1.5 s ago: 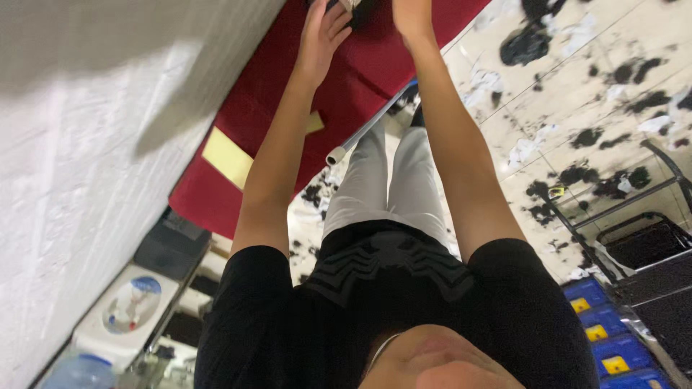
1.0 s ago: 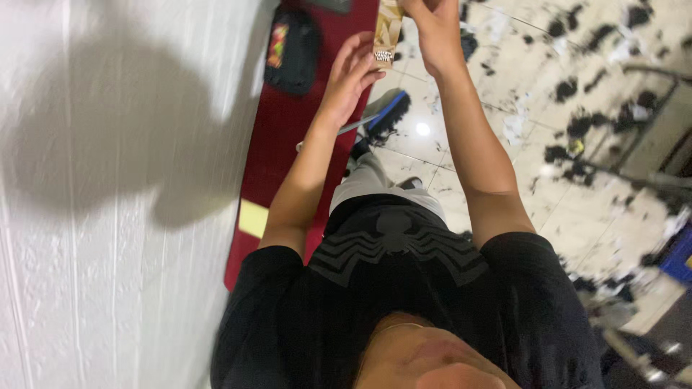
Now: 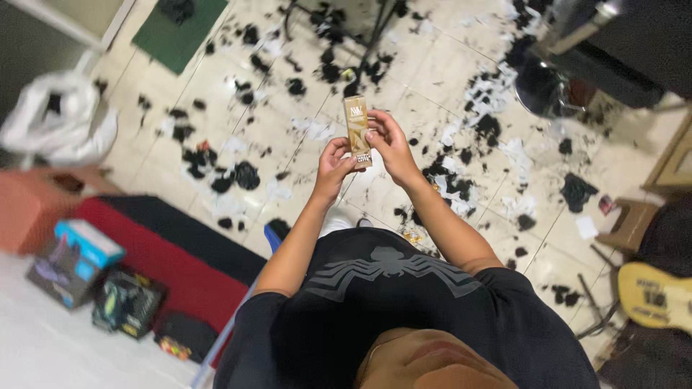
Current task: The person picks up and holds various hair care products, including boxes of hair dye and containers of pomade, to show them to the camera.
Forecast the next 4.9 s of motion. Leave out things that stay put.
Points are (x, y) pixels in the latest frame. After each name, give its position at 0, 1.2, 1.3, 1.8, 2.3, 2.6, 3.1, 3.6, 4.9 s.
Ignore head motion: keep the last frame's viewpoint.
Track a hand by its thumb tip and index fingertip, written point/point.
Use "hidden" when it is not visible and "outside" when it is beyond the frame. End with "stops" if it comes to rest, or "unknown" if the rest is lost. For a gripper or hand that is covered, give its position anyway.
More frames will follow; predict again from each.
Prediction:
gold hair dye box: (358, 131) outside outside outside outside outside outside outside outside
left hand: (353, 157)/(351, 141) outside outside outside outside outside outside outside outside
right hand: (366, 134)/(365, 113) outside outside outside outside outside outside outside outside

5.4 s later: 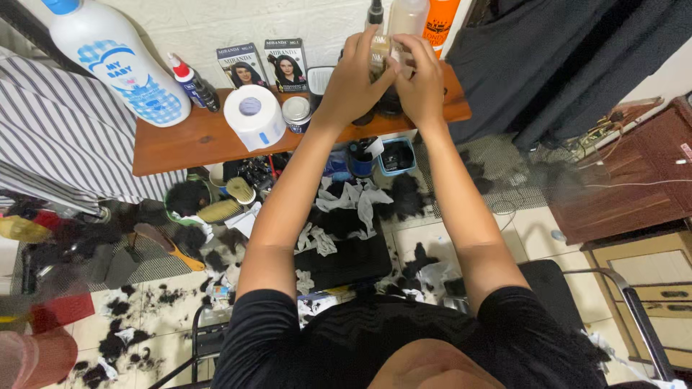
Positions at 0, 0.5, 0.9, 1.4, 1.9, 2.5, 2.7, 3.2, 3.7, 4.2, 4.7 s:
left hand: (395, 69)/(375, 27) (395, 64)/(383, 38) (395, 70)/(381, 36) (374, 189)/(368, 157) (374, 237)/(376, 219) (475, 386)/(492, 375) outside outside outside outside outside
right hand: (389, 60)/(395, 37) (392, 64)/(396, 32) (396, 68)/(403, 34) (411, 152)/(407, 137) (414, 219)/(407, 210) outside outside outside outside outside outside

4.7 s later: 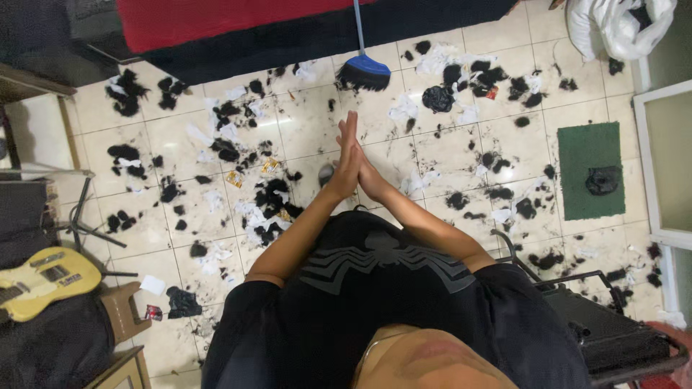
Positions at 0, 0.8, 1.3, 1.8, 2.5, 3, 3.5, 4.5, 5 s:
left hand: (359, 150)/(354, 119) (400, 12)/(408, 10) outside outside outside outside outside outside outside
right hand: (357, 144)/(348, 122) outside outside outside outside outside outside outside outside

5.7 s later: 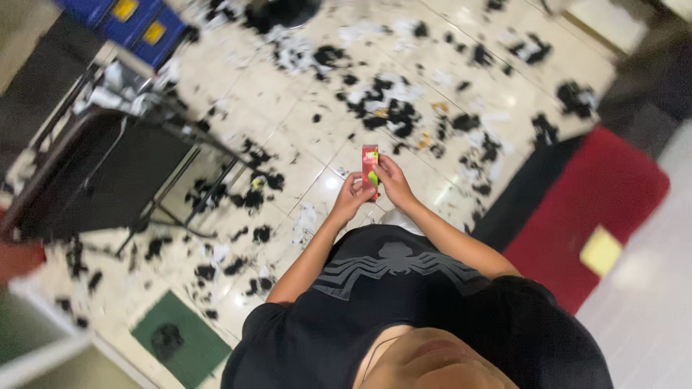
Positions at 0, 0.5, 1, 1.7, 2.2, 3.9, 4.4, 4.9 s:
slim red and green box: (370, 171) (334, 133) (286, 88) (187, 5) outside outside hidden hidden
left hand: (371, 189)/(366, 175) (336, 137)/(332, 132) (290, 87)/(286, 86) (181, 2)/(180, 3) outside outside unknown
right hand: (376, 166)/(373, 154) (335, 117)/(328, 114) (278, 70)/(271, 69) outside outside unknown

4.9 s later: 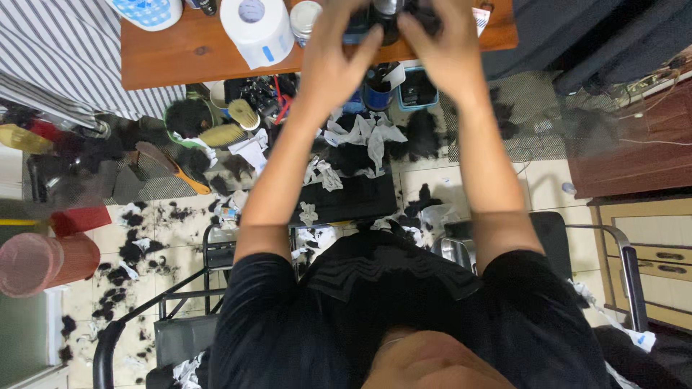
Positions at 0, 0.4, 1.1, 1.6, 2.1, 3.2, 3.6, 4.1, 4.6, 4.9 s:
left hand: (375, 39)/(364, 9) (349, 183)/(350, 166) (426, 250)/(439, 240) (475, 329)/(495, 322) (469, 292)/(489, 289) outside outside outside outside outside
right hand: (406, 43)/(409, 26) (368, 172)/(364, 173) (455, 249)/(451, 242) (510, 353)/(496, 330) (500, 324)/(492, 295) outside outside outside outside outside

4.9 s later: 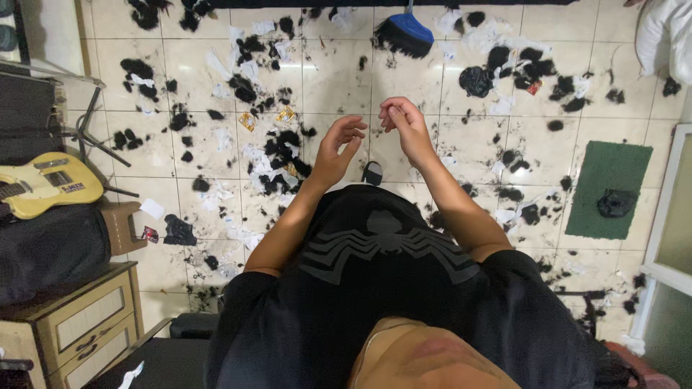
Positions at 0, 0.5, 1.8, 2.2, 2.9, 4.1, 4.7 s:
left hand: (358, 140)/(358, 119) (311, 9)/outside outside outside outside outside outside
right hand: (391, 109)/(382, 108) outside outside outside outside outside outside

